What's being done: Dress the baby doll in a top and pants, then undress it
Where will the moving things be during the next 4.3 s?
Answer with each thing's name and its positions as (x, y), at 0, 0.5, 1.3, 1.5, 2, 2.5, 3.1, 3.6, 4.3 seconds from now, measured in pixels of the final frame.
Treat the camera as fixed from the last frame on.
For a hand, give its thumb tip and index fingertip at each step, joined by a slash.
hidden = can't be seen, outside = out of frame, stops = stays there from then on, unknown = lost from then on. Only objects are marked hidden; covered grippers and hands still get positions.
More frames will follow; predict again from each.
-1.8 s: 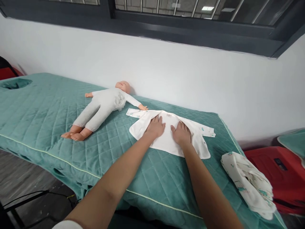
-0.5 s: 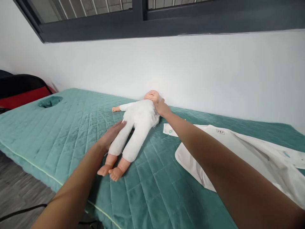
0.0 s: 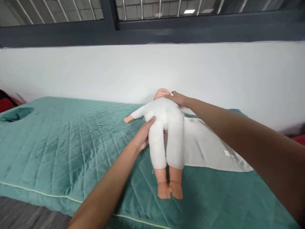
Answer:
baby doll with white cloth body: (166, 121) (206, 131) (208, 132) (213, 135) (216, 130) (217, 129) (217, 129) (215, 132) (214, 133)
white printed baby top: (203, 145) (203, 145) (187, 146) (190, 147) (189, 146) (189, 145) (189, 147) (191, 145) (187, 142)
left hand: (162, 124)/(160, 122) (200, 131)/(195, 131) (169, 125)/(170, 125) (168, 123)/(168, 124) (164, 122)/(165, 122) (168, 123)/(170, 124) (178, 126)/(180, 128) (175, 125)/(171, 125) (177, 128)/(175, 132)
right hand: (163, 96)/(171, 94) (205, 106)/(209, 106) (175, 120)/(176, 116) (176, 123)/(179, 120) (177, 125)/(183, 125) (176, 125)/(183, 125) (181, 125)/(181, 125) (211, 114)/(210, 112) (229, 125)/(228, 126)

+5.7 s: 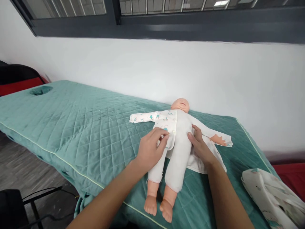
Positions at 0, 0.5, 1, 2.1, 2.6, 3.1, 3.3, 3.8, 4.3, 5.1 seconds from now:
baby doll with white cloth body: (177, 135) (178, 135) (176, 136) (169, 138) (168, 132) (168, 130) (168, 135) (171, 137) stops
white printed baby top: (168, 126) (168, 126) (182, 137) (191, 146) (194, 144) (197, 141) (199, 140) (180, 133) (175, 131) (171, 130)
left hand: (166, 135)/(169, 136) (167, 140)/(166, 145) (191, 114)/(191, 111) (202, 124)/(207, 124) (201, 129)/(203, 130) (202, 132)/(200, 129) (195, 128)/(195, 123) (189, 123)/(195, 115) (165, 114)/(170, 109) (148, 150)/(149, 148)
right hand: (188, 132)/(190, 125) (188, 133)/(190, 125) (189, 129)/(188, 122) (209, 134)/(213, 138) unknown

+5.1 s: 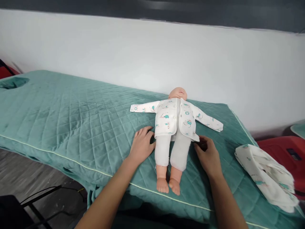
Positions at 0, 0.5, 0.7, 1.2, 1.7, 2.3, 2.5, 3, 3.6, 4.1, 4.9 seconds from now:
baby doll with white cloth body: (174, 125) (174, 125) (174, 125) (174, 125) (176, 125) (178, 116) stops
white printed baby top: (175, 118) (177, 118) (177, 119) (177, 119) (177, 119) (178, 113) (178, 113) (177, 114) (177, 111) (179, 111) (177, 114)
left hand: (154, 139)/(154, 137) (155, 137)/(157, 136) (153, 138)/(155, 138) (152, 136)/(154, 132) (163, 111)/(168, 113) (159, 101)/(164, 102) (144, 99)/(145, 99) (137, 103)/(132, 100) (169, 110)/(171, 106) (177, 134)/(178, 110) (149, 109)/(149, 111)
right hand: (195, 142)/(197, 136) (194, 140)/(195, 138) (197, 142)/(198, 139) (205, 147)/(207, 140) unknown

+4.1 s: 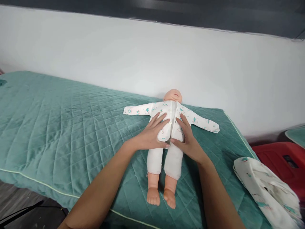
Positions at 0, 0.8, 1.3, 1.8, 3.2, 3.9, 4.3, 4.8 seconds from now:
white printed baby pants: (267, 191) (267, 191) (267, 191) (267, 191) (240, 177) (137, 188) hidden hidden
left hand: (169, 146)/(171, 119) (138, 118)/(140, 119) (140, 126)/(135, 118) unknown
right hand: (171, 139)/(177, 118) (205, 130)/(202, 128) (199, 136)/(209, 132) (192, 144)/(190, 132) (267, 189)/(252, 178) unknown

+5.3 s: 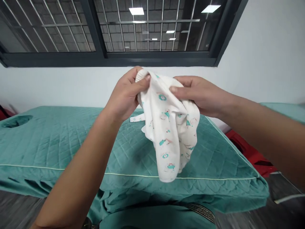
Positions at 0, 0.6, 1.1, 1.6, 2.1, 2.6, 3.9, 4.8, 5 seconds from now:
white printed baby pants: (169, 124) (166, 126) (167, 142) (167, 137) (167, 136) (167, 138) (166, 165) (169, 144) (166, 140)
left hand: (145, 71)/(143, 71) (156, 93)/(156, 90) (178, 113)/(176, 105) (174, 106)/(175, 110) (167, 111)/(168, 111) (166, 128)/(168, 121) (171, 154)/(175, 151) (172, 135)/(171, 130) (169, 130)/(169, 127)
right hand: (168, 89)/(168, 97) (168, 91)/(170, 102) (181, 75)/(183, 93) (170, 120)/(169, 124) (169, 123)/(162, 126) (175, 110)/(165, 113) (173, 155)/(171, 153) (179, 139)/(175, 135) (178, 135)/(175, 133)

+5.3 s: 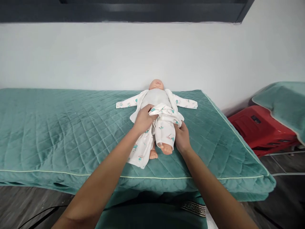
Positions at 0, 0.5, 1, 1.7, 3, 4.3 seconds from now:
white printed baby pants: (156, 131) (147, 132) (147, 131) (146, 134) (151, 133) (163, 152)
left hand: (158, 115)/(157, 111) (148, 116)/(148, 116) (147, 120)/(151, 117) (145, 113)/(146, 114) (150, 128)/(150, 118) (154, 156)/(152, 155)
right hand: (173, 123)/(172, 121) (149, 119)/(151, 115) (151, 113)/(152, 112) (147, 122)/(146, 121) (150, 118)/(148, 113) (157, 133)/(152, 136)

